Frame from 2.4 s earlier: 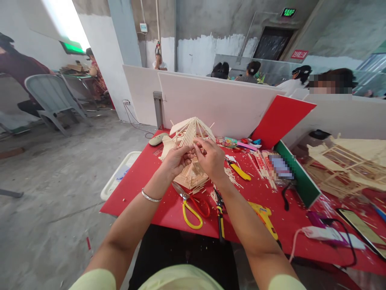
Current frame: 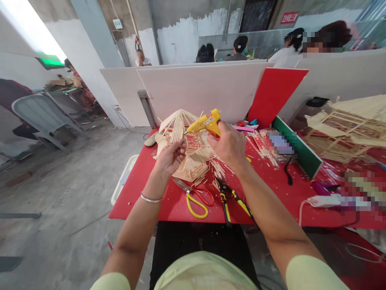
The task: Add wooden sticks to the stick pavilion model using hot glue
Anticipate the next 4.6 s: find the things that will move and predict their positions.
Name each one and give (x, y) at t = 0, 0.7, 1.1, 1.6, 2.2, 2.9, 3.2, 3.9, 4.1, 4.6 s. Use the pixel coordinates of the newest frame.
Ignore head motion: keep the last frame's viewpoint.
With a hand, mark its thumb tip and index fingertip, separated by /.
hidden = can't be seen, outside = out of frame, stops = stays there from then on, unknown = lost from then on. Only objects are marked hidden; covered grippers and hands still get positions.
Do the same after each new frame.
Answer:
yellow hot glue gun: (206, 123) (207, 121) (207, 120) (207, 119) (210, 120) (209, 121) (207, 120) (210, 145) (211, 150) (216, 151)

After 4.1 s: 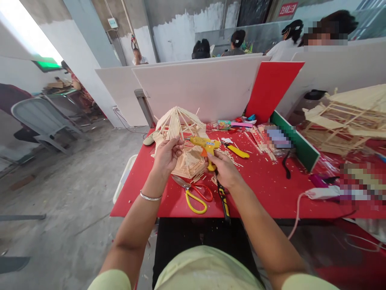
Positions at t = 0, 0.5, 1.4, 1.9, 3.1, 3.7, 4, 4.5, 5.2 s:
yellow hot glue gun: (206, 146) (211, 146) (196, 137) (206, 128) (200, 128) (199, 129) (199, 129) (200, 128) (203, 130)
right hand: (208, 153)/(208, 154) (211, 158)/(210, 153) (202, 148)/(200, 137) (210, 141)/(209, 134) (204, 141)/(204, 136) (203, 142)/(203, 136) (204, 142)/(203, 136) (204, 142)/(204, 137) (205, 143)/(207, 140)

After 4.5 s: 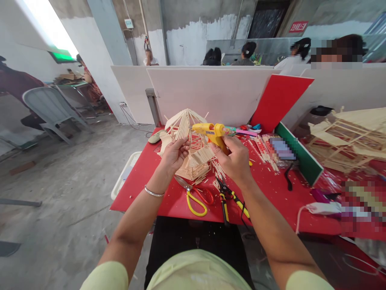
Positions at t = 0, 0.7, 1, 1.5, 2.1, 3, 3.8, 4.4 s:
yellow hot glue gun: (211, 131) (213, 133) (216, 132) (216, 130) (213, 125) (203, 125) (211, 125) (207, 125)
right hand: (214, 144)/(214, 140) (215, 146)/(216, 144) (218, 144)/(217, 137) (219, 142)/(217, 135) (212, 137)/(220, 124) (212, 136)/(212, 124) (216, 136)/(218, 124) (216, 137)/(217, 123)

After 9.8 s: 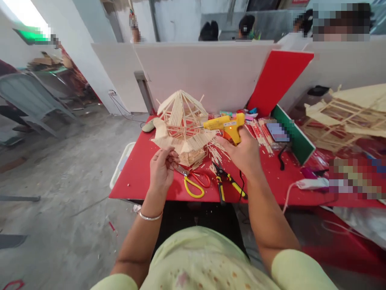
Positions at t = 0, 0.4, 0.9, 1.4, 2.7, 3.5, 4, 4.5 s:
yellow hot glue gun: (227, 125) (269, 171) (261, 177) stops
thin wooden stick: (173, 145) (201, 168) (204, 168) (198, 164) (194, 163) (192, 166) (194, 167) (195, 164)
left hand: (171, 148)/(174, 150) (201, 171)/(200, 173) (208, 170)/(207, 174) (197, 168)/(196, 171) (189, 165)/(188, 168) (188, 166)/(188, 170) (190, 168)/(190, 170) (194, 166)/(193, 163)
right hand: (222, 139)/(230, 133) (268, 178)/(268, 182) (244, 169)/(243, 168) (210, 153)/(210, 154) (204, 162)/(203, 163) (202, 166)/(203, 167) (206, 163)/(206, 164) (212, 155)/(210, 156)

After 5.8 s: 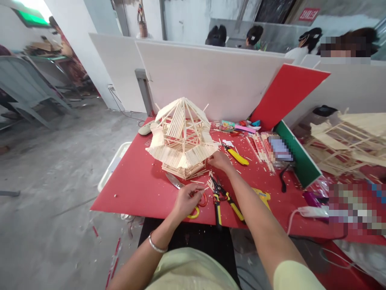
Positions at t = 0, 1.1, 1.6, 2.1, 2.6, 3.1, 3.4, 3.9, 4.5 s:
scissors with red and yellow handles: (188, 194) (188, 194) (188, 194) (188, 194) (188, 194) (184, 197) (188, 200) (206, 208) (206, 204)
thin wooden stick: (203, 189) (206, 177) (194, 169) (203, 192) (201, 198) (186, 195) (180, 192) (185, 196) (187, 200)
left hand: (203, 191)/(205, 190) (207, 183)/(205, 180) (197, 175)/(196, 175) (202, 194)/(201, 192) (199, 196)/(199, 195) (186, 196)/(182, 195) (177, 196)/(175, 190) (181, 200)/(178, 198) (187, 205)/(183, 203)
right hand: (207, 159)/(209, 155) (210, 175)/(207, 167) (195, 165)/(194, 159) (210, 198)/(206, 187) (218, 212)/(225, 199) (190, 205)/(188, 193) (193, 209)/(192, 191) (202, 227)/(208, 206) (203, 221)/(211, 200)

